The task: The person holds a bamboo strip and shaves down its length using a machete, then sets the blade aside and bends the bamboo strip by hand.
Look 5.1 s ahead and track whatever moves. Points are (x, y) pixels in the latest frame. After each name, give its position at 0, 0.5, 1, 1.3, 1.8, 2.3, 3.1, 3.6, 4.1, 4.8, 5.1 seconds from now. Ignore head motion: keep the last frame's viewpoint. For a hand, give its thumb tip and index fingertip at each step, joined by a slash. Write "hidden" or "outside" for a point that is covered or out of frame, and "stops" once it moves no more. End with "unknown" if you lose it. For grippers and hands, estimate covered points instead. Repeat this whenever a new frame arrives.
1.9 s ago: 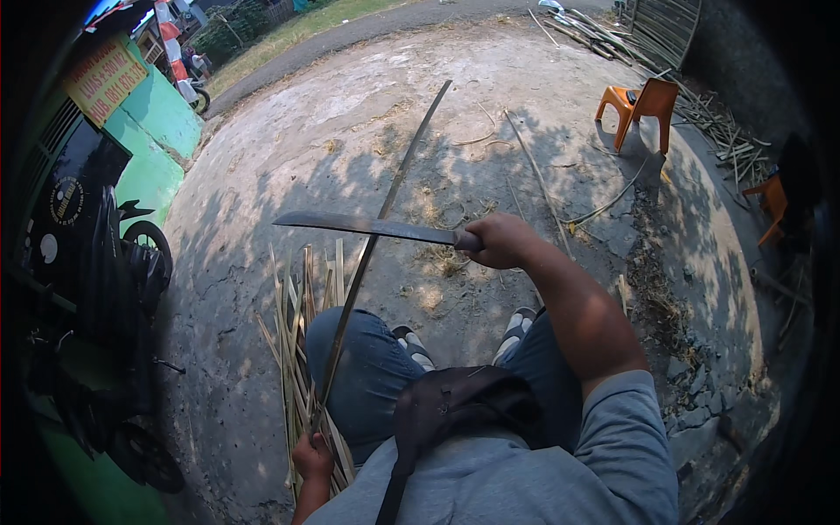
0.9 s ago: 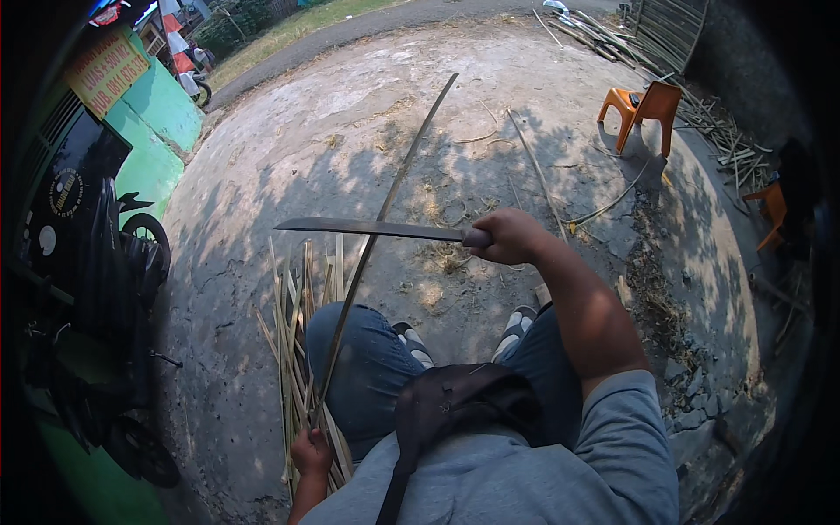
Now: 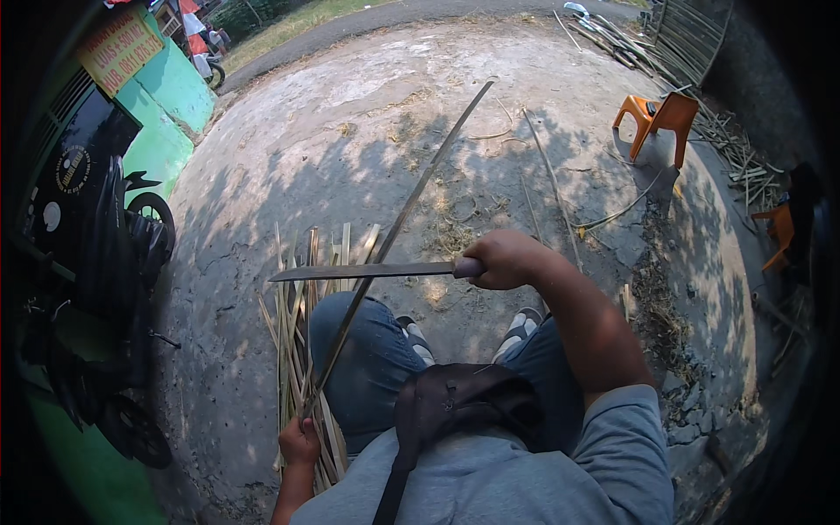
machete: (385, 269) (402, 229) (419, 200) (403, 221) (386, 258) (403, 212) (381, 266) (413, 203) (447, 163) (424, 185) (422, 187)
right hand: (480, 274)/(477, 262) (492, 258)/(488, 250) (498, 250)/(494, 241) (492, 251)/(488, 243) (480, 267)/(477, 257) (491, 250)/(490, 239) (475, 269)/(473, 262) (494, 248)/(494, 238) (502, 227)/(500, 219) (495, 240)/(493, 231) (490, 244)/(493, 233)

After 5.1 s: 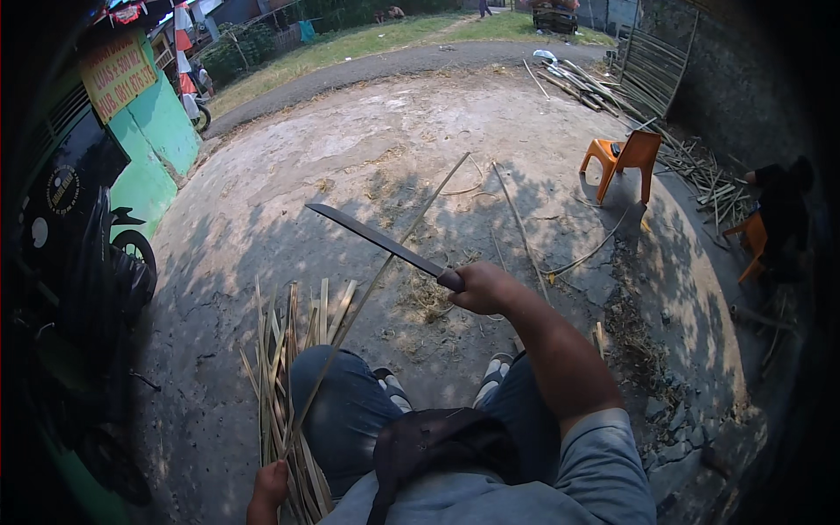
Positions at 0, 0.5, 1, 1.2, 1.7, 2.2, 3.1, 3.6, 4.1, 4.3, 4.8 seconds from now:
machete: (391, 245) (351, 321) (353, 332) (370, 278) (363, 318) (366, 307) (375, 268) (361, 305) (385, 257) (349, 322) (376, 271)
long thin bamboo strip: (366, 294) (364, 292) (364, 298) (364, 290) (366, 293) (374, 288) (375, 291) (378, 297) (379, 302) (375, 303) (382, 305)
left hand: (284, 457)/(283, 477) (284, 457)/(287, 479) (286, 459)/(289, 478) (288, 459)/(292, 478) (289, 458)/(287, 472) (291, 454)/(290, 465) (292, 452)/(290, 460) (286, 450)/(280, 464) (290, 450)/(285, 457) (288, 451)/(282, 463) (284, 449)/(277, 462)
right hand: (455, 296)/(459, 285) (440, 328)/(436, 318) (443, 328)/(440, 321) (456, 300)/(451, 294) (454, 314)/(450, 308) (456, 317)/(453, 309) (463, 290)/(459, 283) (452, 311)/(450, 305) (463, 295)/(461, 289) (443, 319)/(439, 314) (458, 306)/(456, 299)

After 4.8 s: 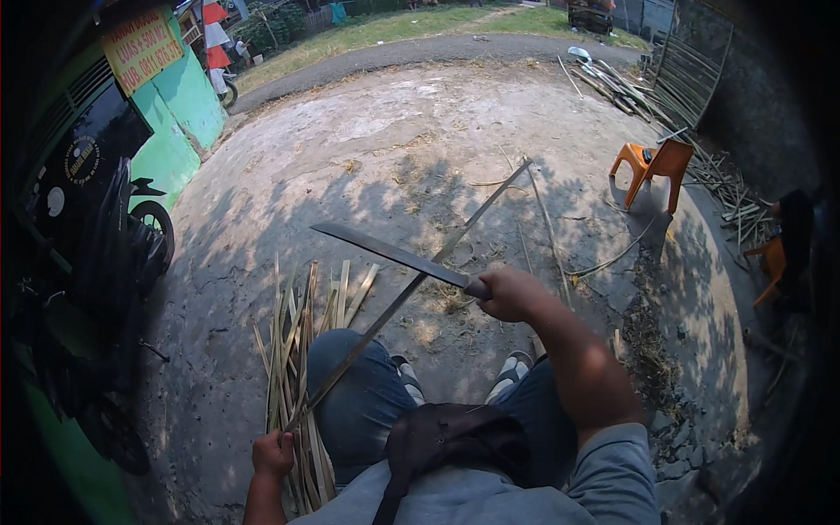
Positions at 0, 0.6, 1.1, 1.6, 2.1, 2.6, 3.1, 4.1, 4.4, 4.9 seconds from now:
machete: (406, 257) (428, 235) (414, 269) (388, 295) (387, 289) (406, 252) (438, 229) (406, 242) (459, 203) (423, 232)
left hand: (293, 430)/(283, 443) (289, 428)/(280, 441) (296, 455)/(294, 472) (294, 450)/(298, 471) (292, 447)/(296, 468) (294, 447)/(295, 468) (294, 445)/(290, 461) (303, 448)/(301, 452) (301, 446)/(296, 454) (294, 444)/(295, 463)
right hand: (487, 300)/(485, 293) (495, 283)/(490, 275) (493, 293)/(494, 285) (480, 311)/(479, 304) (479, 307)/(475, 302) (489, 288)/(485, 283) (507, 279)/(505, 271) (484, 293)/(485, 283) (505, 268)/(508, 260) (492, 287)/(491, 276)

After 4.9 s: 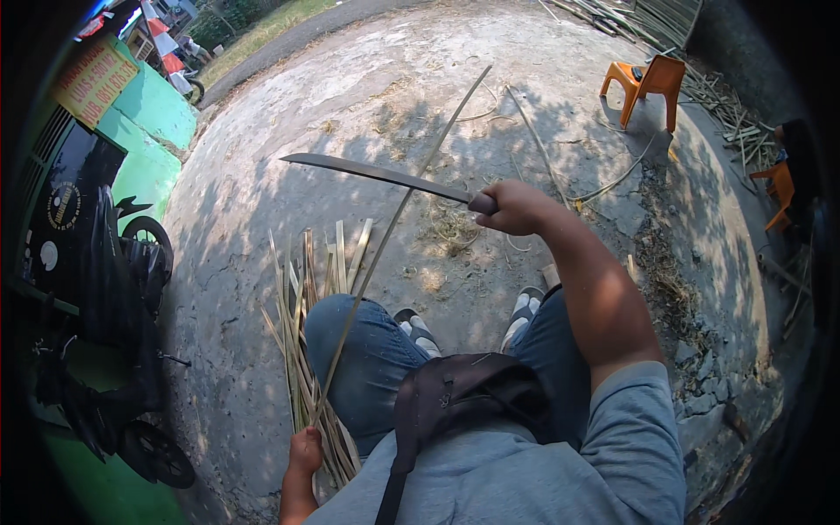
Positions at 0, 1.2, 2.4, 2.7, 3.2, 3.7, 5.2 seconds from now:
machete: (398, 179) (416, 159) (421, 150) (376, 226) (379, 202) (385, 197) (396, 176)
right hand: (483, 225)/(480, 214) (491, 209)/(490, 200) (479, 207)/(486, 201) (463, 245)/(468, 233) (459, 238)/(467, 227) (469, 229)/(476, 220) (471, 223)/(475, 214)

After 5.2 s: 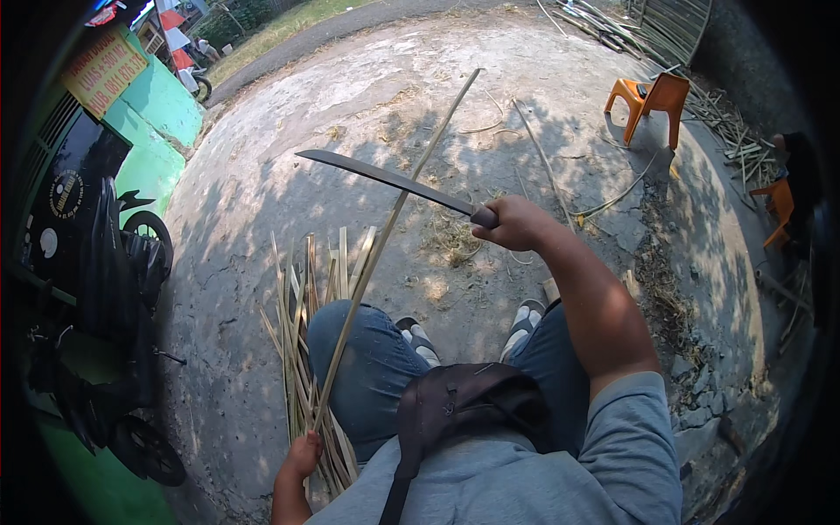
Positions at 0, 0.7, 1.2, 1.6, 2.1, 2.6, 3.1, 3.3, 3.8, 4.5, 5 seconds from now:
machete: (406, 184) (398, 194) (402, 186) (385, 233) (399, 197) (429, 162) (370, 242) (396, 173) (371, 236) (384, 201) (367, 270)
right hand: (478, 234)/(481, 225) (479, 235)/(482, 227) (485, 229)/(482, 223) (476, 249)/(477, 241) (480, 240)/(483, 230) (481, 219)/(492, 210) (451, 252)/(470, 234) (459, 209)/(481, 207) (446, 247)/(468, 234) (455, 227)/(477, 221) (443, 266)/(467, 248)

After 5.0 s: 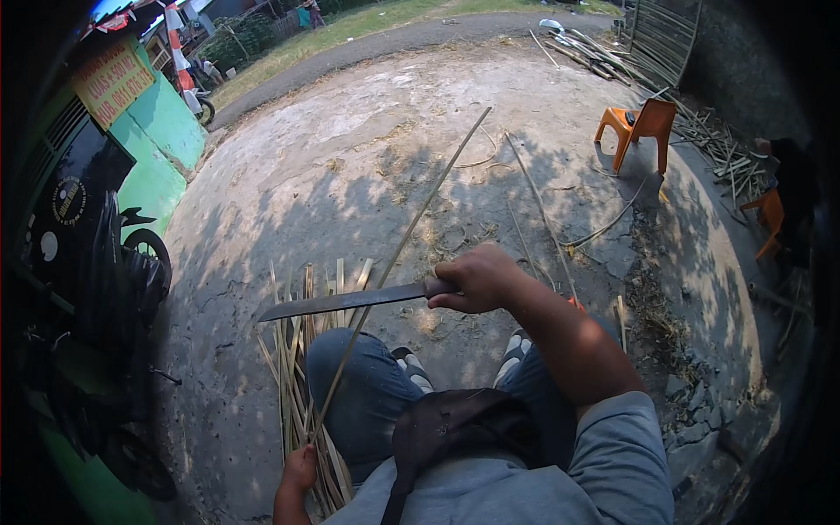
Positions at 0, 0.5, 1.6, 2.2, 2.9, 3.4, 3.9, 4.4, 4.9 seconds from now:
machete: (367, 298) (392, 233) (433, 184) (430, 184) (422, 202) (420, 190) (386, 235) (375, 253) (418, 206)
long thin bamboo strip: (388, 268) (391, 267) (406, 276) (398, 271) (402, 279) (397, 272) (392, 275) (397, 271) (403, 280)
right hand: (439, 296)/(463, 279) (453, 264)/(475, 256) (473, 230)/(488, 232) (473, 229)/(490, 235) (469, 240)/(484, 242) (465, 236)/(481, 236) (449, 259)/(471, 255) (443, 276)/(464, 267) (461, 249)/(477, 249)

